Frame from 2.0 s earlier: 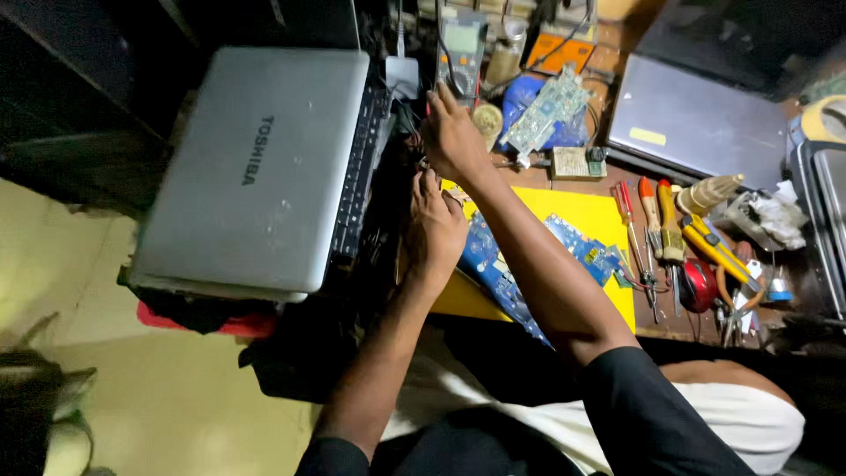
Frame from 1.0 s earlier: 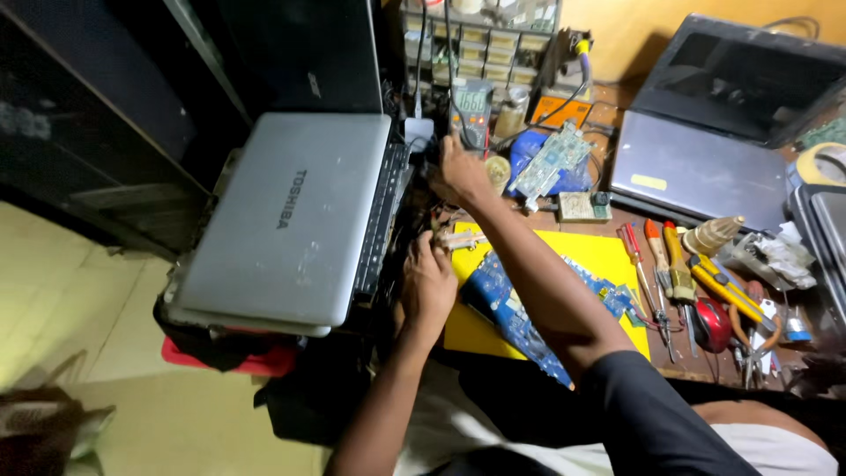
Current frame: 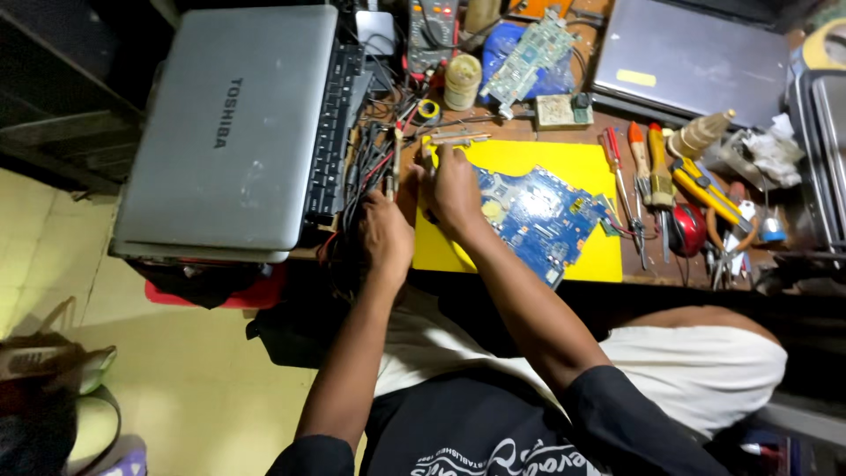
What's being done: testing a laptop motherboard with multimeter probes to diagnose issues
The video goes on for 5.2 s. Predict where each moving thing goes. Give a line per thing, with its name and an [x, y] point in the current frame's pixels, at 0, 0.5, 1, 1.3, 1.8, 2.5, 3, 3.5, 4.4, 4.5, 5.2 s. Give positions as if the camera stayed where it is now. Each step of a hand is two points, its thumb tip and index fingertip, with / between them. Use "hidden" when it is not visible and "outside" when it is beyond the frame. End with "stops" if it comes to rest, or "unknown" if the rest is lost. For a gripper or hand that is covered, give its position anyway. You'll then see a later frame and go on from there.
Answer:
red-lead multimeter probe: [431, 159] [507, 172] [565, 216] [528, 201] [521, 191] [536, 215] [533, 216] [533, 217] [547, 223] stops
black-tipped multimeter probe: [393, 175] [478, 237] [476, 218] [493, 241] [458, 221] [465, 191] [470, 193] [469, 193] [475, 192] [477, 194] [481, 196]
left hand: [396, 219]/[379, 198] [466, 254]/[464, 233] [472, 237]/[475, 220] [474, 248]/[488, 245] [483, 214]/[484, 210] [489, 188]/[488, 188] [490, 189]/[490, 189] [490, 189]/[490, 190] [500, 193]/[499, 191] [504, 195]/[501, 192] [505, 197]/[504, 192]
right hand: [414, 172]/[435, 162] [484, 225]/[476, 197] [549, 236]/[552, 236] [507, 234]/[511, 217] [511, 224]/[511, 203] [509, 195]/[511, 190] [507, 198]/[507, 196] [507, 197]/[508, 196] [527, 200]/[524, 198] stops

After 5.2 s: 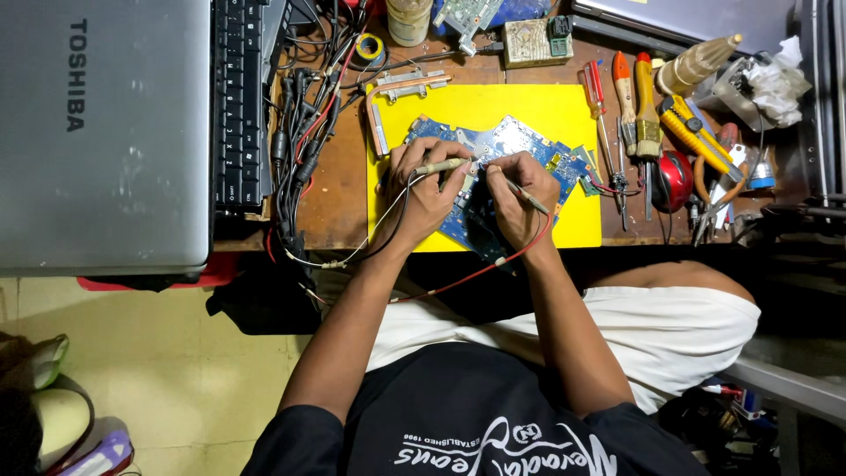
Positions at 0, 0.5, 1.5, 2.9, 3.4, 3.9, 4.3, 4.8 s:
black-tipped multimeter probe: [442, 167] [443, 166] [445, 165] [426, 160] stops
left hand: [471, 165]/[469, 160] [471, 163]/[469, 162] [470, 162]/[469, 161] [453, 162]/[453, 162] stops

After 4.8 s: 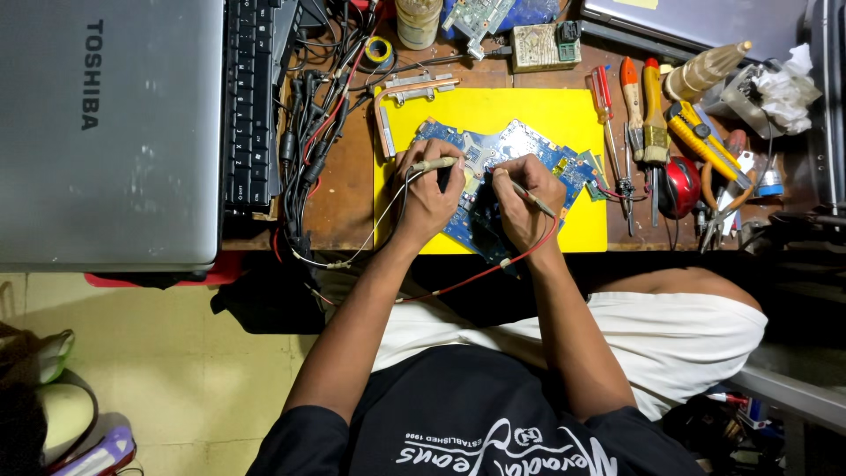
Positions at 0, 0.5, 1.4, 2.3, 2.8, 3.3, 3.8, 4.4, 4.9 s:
blue laptop motherboard: [489, 178] [489, 178] [503, 189] [525, 174] [515, 170] [512, 170] [506, 174] [525, 148] [519, 160]
red-lead multimeter probe: [526, 196] [540, 194] [569, 232] [598, 209] [591, 209] [590, 207] [580, 196] [630, 186] [646, 223]
black-tipped multimeter probe: [436, 164] [422, 161] [419, 162] [396, 208] [399, 204] [409, 198] [421, 188] [366, 179] [358, 197]
left hand: [460, 165]/[461, 168] [448, 153]/[452, 150] [445, 154]/[442, 147] [424, 180]/[426, 160] [428, 180]/[429, 166] [440, 178]/[440, 166] [450, 174]/[451, 168] [395, 157]/[395, 146] [379, 174]/[380, 161]
right hand: [500, 173]/[496, 170] [519, 163]/[518, 161] [563, 187]/[557, 184] [578, 165]/[615, 143] [578, 164]/[601, 145] [577, 161]/[597, 144] [565, 157]/[575, 136] [613, 144]/[645, 118] [638, 181]/[664, 152]

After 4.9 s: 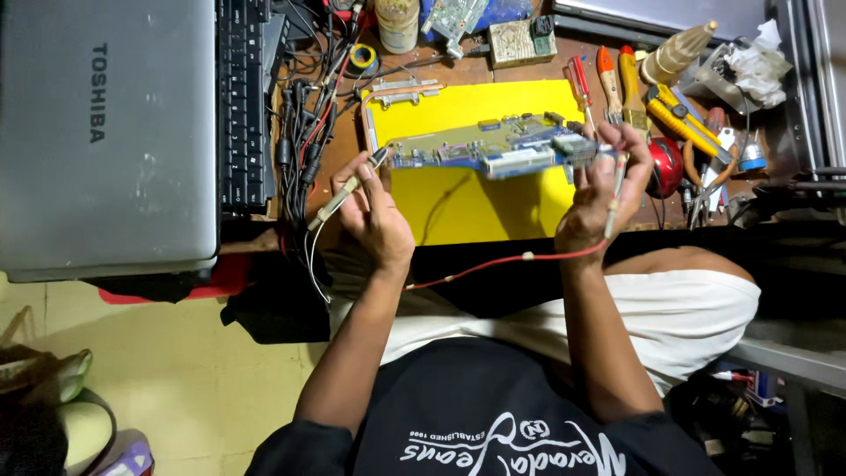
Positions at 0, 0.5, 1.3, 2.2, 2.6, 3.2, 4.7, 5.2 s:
blue laptop motherboard: [492, 145] [487, 162] [477, 157] stops
red-lead multimeter probe: [616, 196] [575, 228] [488, 215] [482, 216] [480, 215] [482, 215] [484, 212] [476, 213]
black-tipped multimeter probe: [344, 192] [372, 192] [394, 186] [406, 177] [410, 170] [411, 172] [401, 171] [409, 171]
left hand: [363, 169]/[363, 157] [398, 175]/[399, 167] [424, 184]/[427, 187] [432, 184]/[430, 188] [433, 176]/[430, 182] stops
right hand: [603, 156]/[627, 127] [550, 205]/[572, 178] [453, 199]/[453, 185] [448, 202]/[449, 199] [450, 203]/[450, 197] [449, 199]/[448, 194] stops

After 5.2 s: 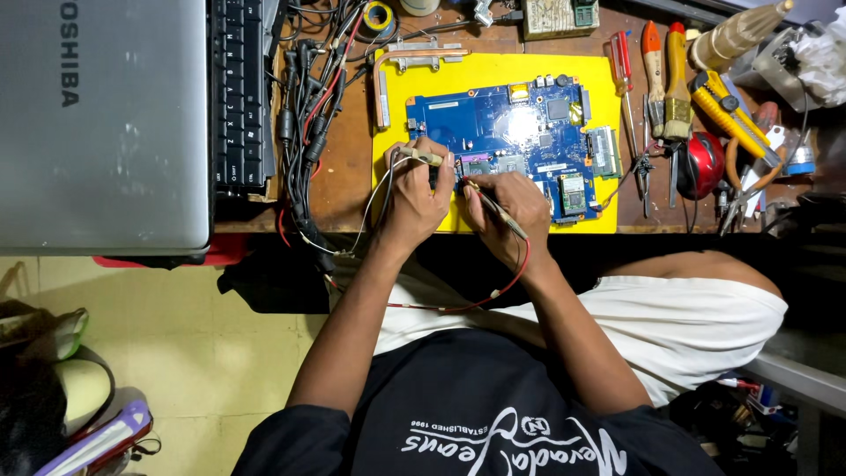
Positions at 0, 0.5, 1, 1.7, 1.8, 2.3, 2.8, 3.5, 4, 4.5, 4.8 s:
red-lead multimeter probe: [497, 209] [495, 210] [495, 209] [494, 209] [494, 208] [494, 209] [540, 217] [515, 200] [506, 179] [498, 151] [502, 156]
black-tipped multimeter probe: [426, 157] [426, 155] [427, 154] [430, 144] [430, 144] [430, 144] [428, 148] [431, 168] [431, 167] [432, 181] [432, 184]
left hand: [451, 162]/[450, 169] [449, 164]/[451, 168] [449, 161]/[451, 165] [450, 154]/[453, 159] [450, 154]/[453, 158] [450, 154]/[451, 158] [451, 158]/[451, 163] [455, 175]/[455, 180] [455, 169]/[453, 179] [457, 181]/[454, 183] [457, 182]/[452, 180]
right hand: [464, 189]/[467, 184] [461, 188]/[466, 183] [461, 188]/[466, 183] [461, 187]/[466, 182] [461, 187]/[466, 182] [461, 187]/[468, 181] [512, 185]/[511, 186] [477, 180]/[479, 183] [473, 168]/[477, 180] [469, 160]/[482, 174] [472, 166]/[481, 174]

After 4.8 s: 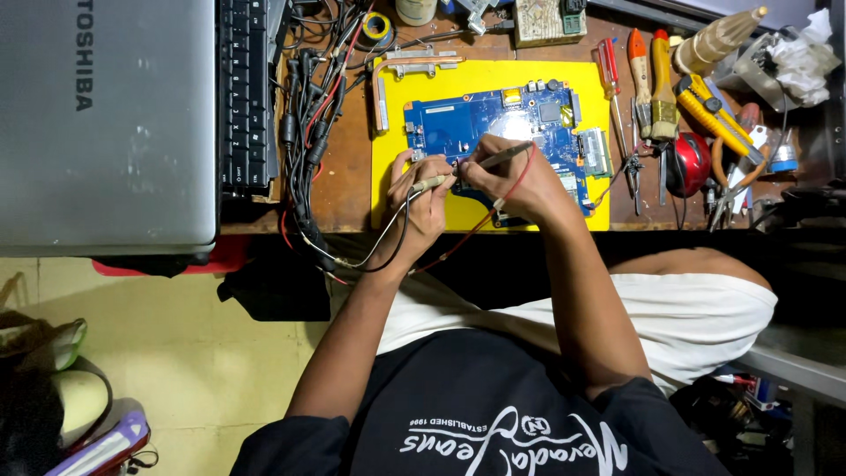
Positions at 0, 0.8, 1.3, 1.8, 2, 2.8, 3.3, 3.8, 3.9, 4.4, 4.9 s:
red-lead multimeter probe: [498, 157] [504, 169] [500, 170] [501, 171] [507, 174] [506, 175] [500, 168] [506, 185] [509, 194] [505, 196] [501, 197]
black-tipped multimeter probe: [431, 182] [430, 180] [421, 178] [429, 183] [428, 183] [427, 183] [429, 184] [421, 180] [421, 179] [420, 179] [419, 170]

